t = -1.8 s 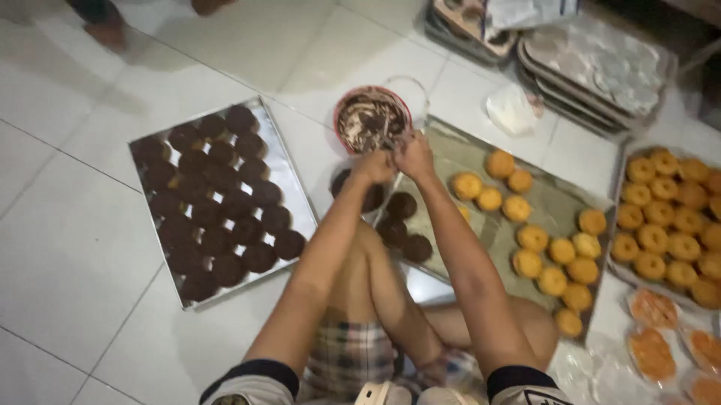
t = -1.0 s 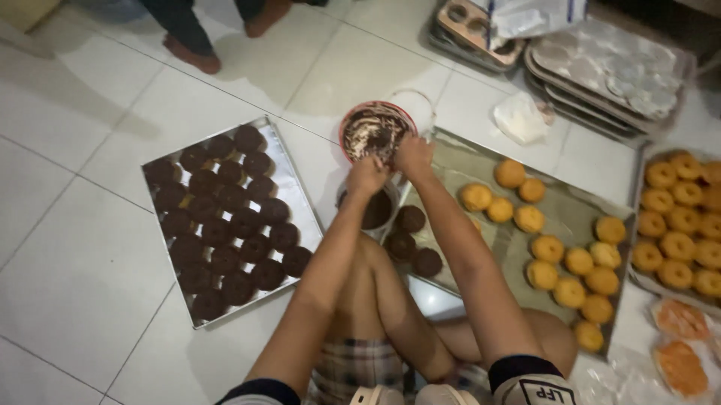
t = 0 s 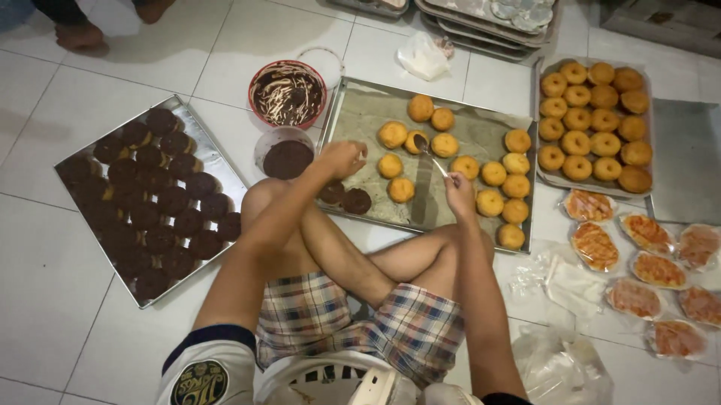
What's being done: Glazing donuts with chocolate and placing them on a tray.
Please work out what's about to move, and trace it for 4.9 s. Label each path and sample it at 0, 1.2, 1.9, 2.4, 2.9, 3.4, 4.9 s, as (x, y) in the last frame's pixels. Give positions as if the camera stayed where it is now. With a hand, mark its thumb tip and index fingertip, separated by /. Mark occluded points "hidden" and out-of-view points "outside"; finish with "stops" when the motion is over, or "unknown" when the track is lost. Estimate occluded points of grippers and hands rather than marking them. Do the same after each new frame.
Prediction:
metal spoon: (435, 161) (436, 168) (435, 170) (447, 168) (465, 163) (466, 161) (472, 153)
golden donut: (444, 145) (444, 145) (444, 145) (444, 145) (444, 145) (444, 145) (381, 120)
left hand: (364, 163)/(363, 156) (366, 185)/(367, 180) (367, 185)/(368, 181) (373, 186)/(374, 182) (398, 208)/(413, 191) (405, 201)/(413, 193) (379, 112)/(378, 107)
right hand: (446, 175)/(444, 174) (449, 179)/(449, 178) (449, 183)/(450, 180) (457, 182)/(456, 177) (464, 184)/(461, 179) (467, 182)/(464, 175) (473, 173)/(469, 167)

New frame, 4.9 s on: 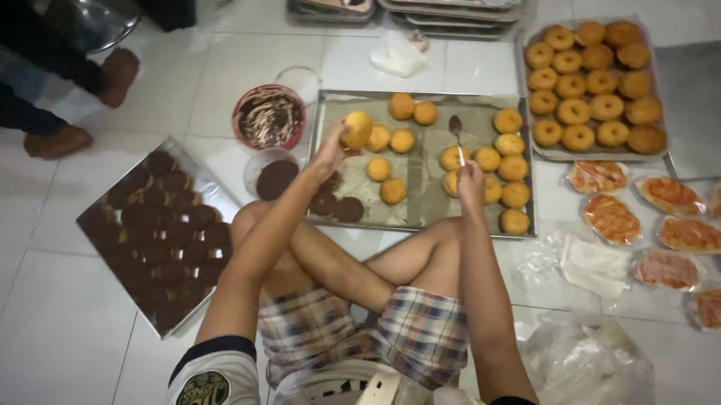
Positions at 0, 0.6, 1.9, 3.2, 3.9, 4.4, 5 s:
metal spoon: (460, 146) (381, 120) (407, 148) stops
golden donut: (356, 129) (310, 133) (261, 148) (274, 155) (275, 155) (276, 158) (293, 153)
left hand: (349, 123)/(350, 117) (323, 138)/(306, 120) (281, 153)/(266, 143) (289, 166)/(280, 148) (291, 163)/(282, 149) (292, 167)/(284, 153) (304, 164)/(295, 139)
right hand: (464, 166)/(460, 160) (392, 139)/(387, 133) (413, 165)/(408, 160) (411, 166)/(406, 162) stops

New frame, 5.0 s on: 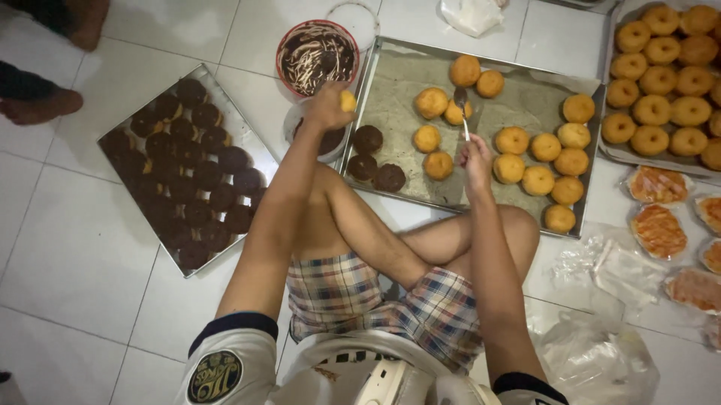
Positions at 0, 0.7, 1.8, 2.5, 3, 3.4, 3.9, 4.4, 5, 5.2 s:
metal spoon: (465, 121) (354, 70) (344, 73) (342, 73) (343, 71) (345, 68) (355, 67) (341, 72) stops
golden donut: (346, 102) (284, 79) stops
left hand: (356, 117)/(350, 86) (281, 78)/(274, 79) (284, 76)/(272, 70) (289, 80)/(271, 74) (289, 79)/(271, 73) (285, 77)/(273, 72) (284, 73)/(271, 70) (269, 73)/(265, 74) stops
right hand: (467, 142)/(464, 134) (363, 74)/(361, 66) (359, 82)/(358, 83) (354, 81)/(355, 84) (354, 87)/(358, 90) (359, 78)/(358, 81) (369, 65)/(363, 67) (346, 88)/(343, 75) (343, 91)/(340, 77) (346, 92)/(345, 79)

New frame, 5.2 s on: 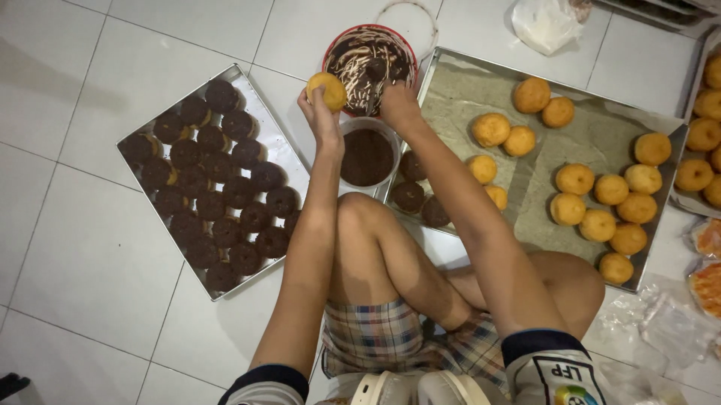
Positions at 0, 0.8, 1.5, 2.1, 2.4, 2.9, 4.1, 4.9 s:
metal spoon: (385, 81) (373, 95) (374, 97) (379, 96) (382, 97) (463, 98) (550, 185) (538, 200)
golden donut: (326, 92) (313, 93) (314, 93) (314, 93) (315, 95) (345, 87) (463, 120) (469, 157)
left hand: (321, 83)/(309, 86) (303, 86)/(295, 91) (304, 85)/(295, 90) (305, 87)/(297, 91) (305, 87)/(297, 92) (326, 79)/(331, 68) (467, 144)/(454, 102) (449, 141)/(469, 135)
right hand: (388, 101)/(388, 85) (375, 109)/(376, 107) (375, 111)/(382, 110) (385, 95)/(377, 98) (385, 96)/(376, 95) (473, 127)/(467, 113) (542, 211)/(543, 199) (540, 218)/(535, 206)

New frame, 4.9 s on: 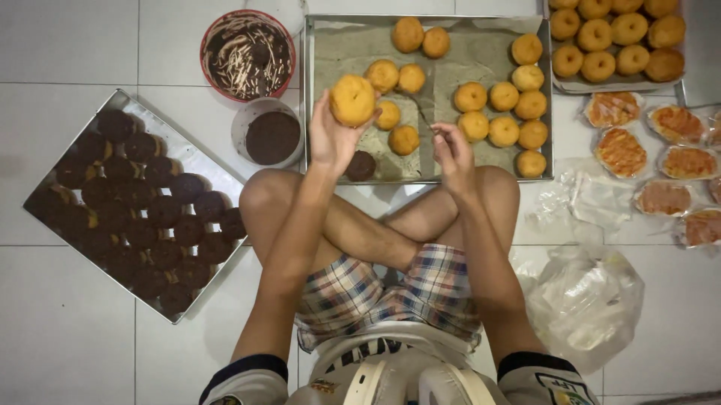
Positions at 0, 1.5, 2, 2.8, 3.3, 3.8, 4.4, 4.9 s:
metal spoon: (433, 121) (410, 123) (418, 114) (430, 118) (428, 112) (420, 123) (429, 118) (420, 125)
golden donut: (353, 100) (363, 104) (364, 103) (366, 105) stops
left hand: (326, 90)/(347, 80) (346, 104)/(348, 80) (352, 111)/(347, 79) (350, 110)/(359, 82) (351, 111)/(357, 87) (356, 111)/(353, 81) (360, 113)/(353, 80) (358, 118)/(349, 90)
right hand: (441, 137)/(433, 128) (432, 138)/(423, 133) (443, 129)/(432, 124) (453, 132)/(445, 131) (452, 124)/(444, 122) (445, 135)/(437, 133) (452, 132)/(446, 129) (444, 137)/(438, 133)

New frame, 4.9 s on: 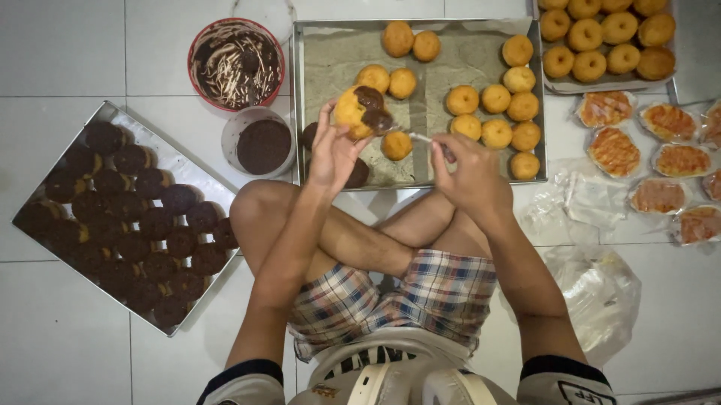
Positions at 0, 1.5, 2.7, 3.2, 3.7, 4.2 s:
metal spoon: (410, 134) (414, 133) (410, 120) (413, 119) (421, 115) (422, 111)
left hand: (347, 128)/(338, 99) (345, 122)/(344, 96) (363, 127)/(353, 92) (361, 128)/(353, 93) stops
right hand: (434, 146)/(428, 141) (438, 141)/(429, 139) (431, 130)/(424, 128) (438, 128)/(430, 125) (450, 130)/(442, 125) (447, 126)/(440, 122)

